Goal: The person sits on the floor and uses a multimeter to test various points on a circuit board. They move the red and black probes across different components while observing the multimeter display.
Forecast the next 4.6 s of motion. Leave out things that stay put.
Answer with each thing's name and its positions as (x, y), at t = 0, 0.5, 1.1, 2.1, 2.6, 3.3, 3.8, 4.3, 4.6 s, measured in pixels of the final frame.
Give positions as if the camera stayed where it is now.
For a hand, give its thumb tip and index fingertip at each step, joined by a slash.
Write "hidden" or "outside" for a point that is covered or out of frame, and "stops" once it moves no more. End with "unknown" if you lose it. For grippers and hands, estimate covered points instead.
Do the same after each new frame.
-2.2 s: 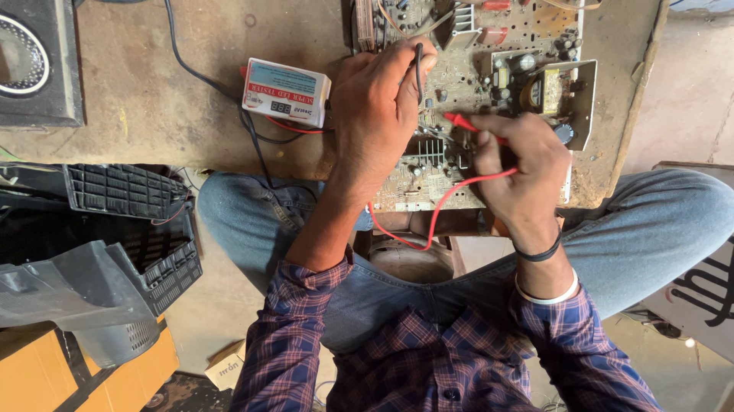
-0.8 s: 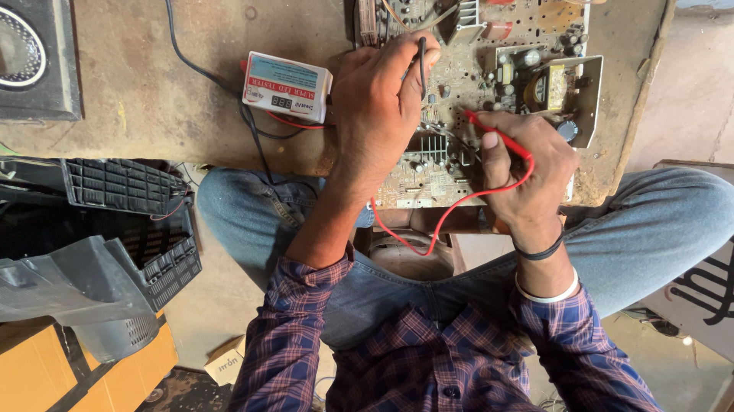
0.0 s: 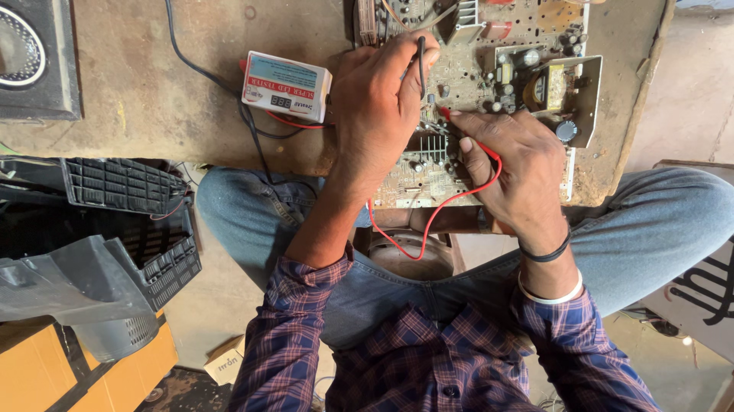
red test probe: (470, 133) (485, 150) stops
black test probe: (421, 48) (433, 67) (432, 65) (441, 69) (441, 66) (440, 64) (409, 55) (418, 56) (419, 58)
left hand: (434, 55)/(433, 44) (440, 78)/(440, 62) (441, 75)/(440, 60) (450, 79)/(447, 71) (448, 76)/(444, 67) (451, 74)/(444, 66) (429, 62)/(428, 47) (435, 65)/(431, 53) (436, 69)/(430, 54)
right hand: (472, 140)/(462, 117) (478, 157)/(472, 135) (481, 157)/(475, 134) (477, 154)/(470, 134) stops

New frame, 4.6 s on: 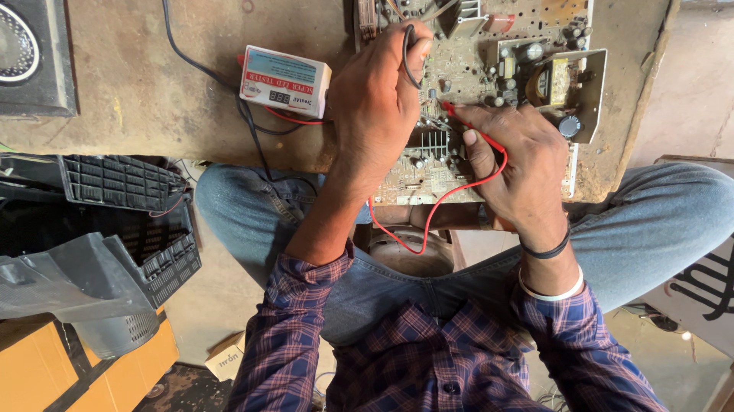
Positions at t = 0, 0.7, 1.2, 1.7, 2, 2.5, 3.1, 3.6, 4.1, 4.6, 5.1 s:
red test probe: (471, 127) (472, 126) (471, 129) (471, 130) (471, 130) (469, 132) (470, 132) (470, 134) (473, 133) (505, 143) (464, 147)
black test probe: (408, 37) (411, 37) (409, 40) (408, 43) (411, 42) (411, 45) (413, 47) (412, 47) (413, 46) (407, 57) (396, 78)
left hand: (425, 47)/(419, 32) (426, 45)/(419, 34) (424, 48)/(419, 38) (423, 50)/(418, 40) (425, 49)/(420, 39) (424, 52)/(419, 41) (424, 54)/(420, 42) (426, 54)/(419, 40) (426, 54)/(419, 43) (420, 65)/(415, 52) (407, 86)/(403, 76)
right hand: (470, 132)/(459, 111) (468, 131)/(459, 110) (469, 135)/(458, 113) (469, 136)/(458, 115) (469, 136)/(458, 114) (466, 137)/(457, 116) (468, 139)/(457, 118) (466, 138)/(457, 119) (473, 140)/(467, 123) (501, 140)/(496, 130) (464, 153)/(461, 138)

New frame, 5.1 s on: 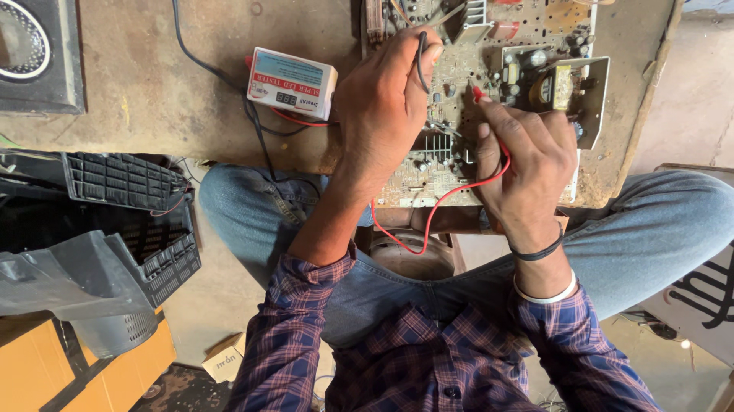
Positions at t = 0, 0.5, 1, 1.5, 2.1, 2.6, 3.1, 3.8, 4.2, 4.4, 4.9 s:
red test probe: (489, 119) (479, 128) (557, 123) (612, 197) (616, 249) (621, 269) (635, 278) (612, 183) (567, 132) (568, 123) (587, 144)
black test probe: (421, 42) (412, 57) (475, 31) (504, 82) (551, 202) (552, 220) (559, 237) (519, 78) (485, 27) (479, 20) (474, 28)
left hand: (432, 50)/(428, 40) (427, 63)/(421, 50) (468, 54)/(461, 43) (527, 93)/(516, 81) (602, 189)/(588, 174) (615, 210)/(589, 190) (629, 218)/(608, 199) (531, 86)/(525, 74) (497, 32)/(491, 22) (492, 23)/(486, 13) (490, 30)/(487, 20)
right hand: (488, 127)/(486, 109) (479, 133)/(477, 113) (538, 130)/(538, 110) (621, 200)/(621, 175) (614, 251)/(613, 227) (621, 268)/(619, 246) (636, 277)/(637, 252) (607, 186)/(604, 165) (565, 133)/(555, 118) (564, 120)/(558, 106) (576, 134)/(581, 122)

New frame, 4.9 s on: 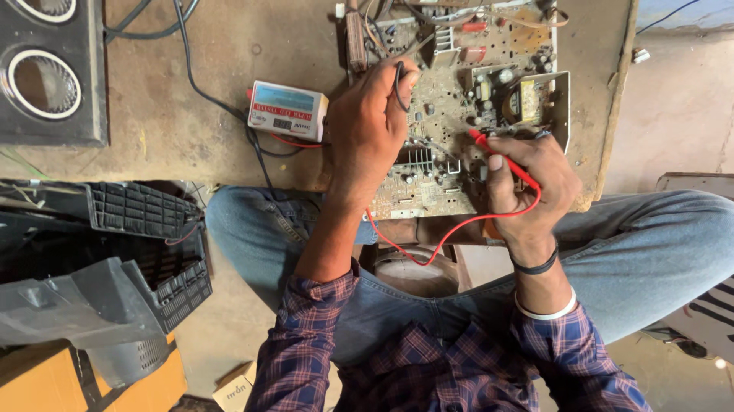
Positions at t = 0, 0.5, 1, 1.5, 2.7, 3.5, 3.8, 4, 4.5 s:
red test probe: (506, 160) (542, 166) (581, 170) (601, 168) (584, 175) (607, 182) (628, 208) (609, 219) (596, 210)
left hand: (411, 73)/(409, 65) (401, 77)/(399, 69) (410, 69)/(408, 66) (417, 72)/(413, 69) (421, 71)/(414, 69) (422, 73)/(415, 69) (422, 70)/(418, 70) (422, 73)/(417, 73) (409, 79)/(411, 80)
right hand: (495, 152)/(499, 142) (529, 152)/(540, 150) (574, 155)/(571, 161) (601, 156)/(598, 156) (578, 156)/(574, 160) (601, 157)/(597, 163) (622, 184)/(612, 182) (596, 196)/(592, 193) (580, 183)/(587, 176)

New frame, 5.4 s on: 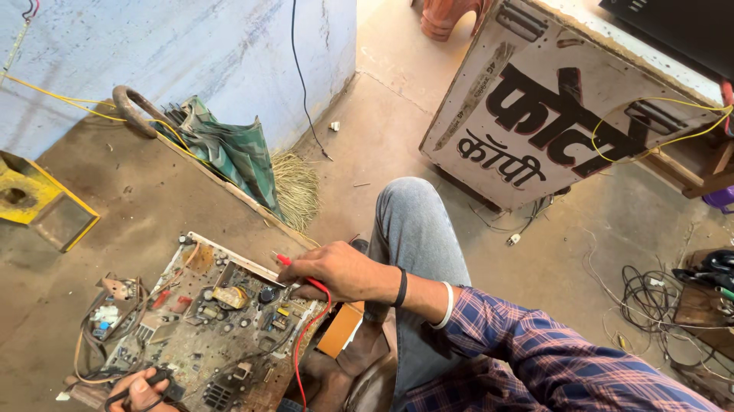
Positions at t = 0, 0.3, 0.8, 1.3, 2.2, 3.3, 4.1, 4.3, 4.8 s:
red test probe: (303, 274) (305, 275) (305, 275) (316, 272) (320, 304) (314, 365) (305, 361) (308, 360) (276, 397)
black test probe: (142, 385) (142, 383) (145, 388) (127, 404) (117, 395) (113, 396) stops
left hand: (110, 354)/(125, 359) (148, 335)/(161, 334) (142, 368)/(147, 366) (135, 389)/(137, 387) (125, 384)/(125, 385) (122, 384)/(121, 384) (120, 389)/(117, 385) stops
right hand: (298, 298)/(284, 280) (293, 295)/(287, 281) (300, 299)/(290, 283) (300, 287)/(298, 276) (343, 292)/(298, 293) (301, 368)/(305, 362) (293, 365)/(294, 360) (294, 365)/(296, 358) (263, 406)/(262, 400)

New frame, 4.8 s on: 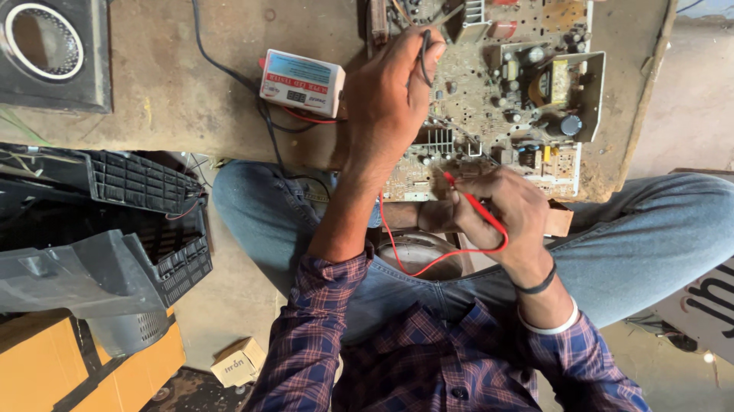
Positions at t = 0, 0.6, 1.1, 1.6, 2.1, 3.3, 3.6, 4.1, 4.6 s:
red test probe: (476, 205) (465, 201) (460, 205) (466, 202) (466, 208) (467, 203) (466, 202) (459, 205) (460, 203)
black test probe: (427, 41) (423, 36) (424, 41) (423, 47) (367, 67) (364, 120) (363, 132) (388, 163) (380, 169)
left hand: (439, 46)/(433, 38) (433, 44)/(427, 28) (433, 47)/(427, 38) (433, 52)/(426, 43) (355, 76)/(371, 56) unknown
right hand: (457, 196)/(467, 193) (447, 188)/(458, 186) (437, 187)/(451, 187) (449, 190)/(463, 186) (448, 191)/(455, 191) (451, 189)/(455, 185) (450, 189)/(454, 185) (441, 188)/(445, 185) (443, 188)/(445, 182)

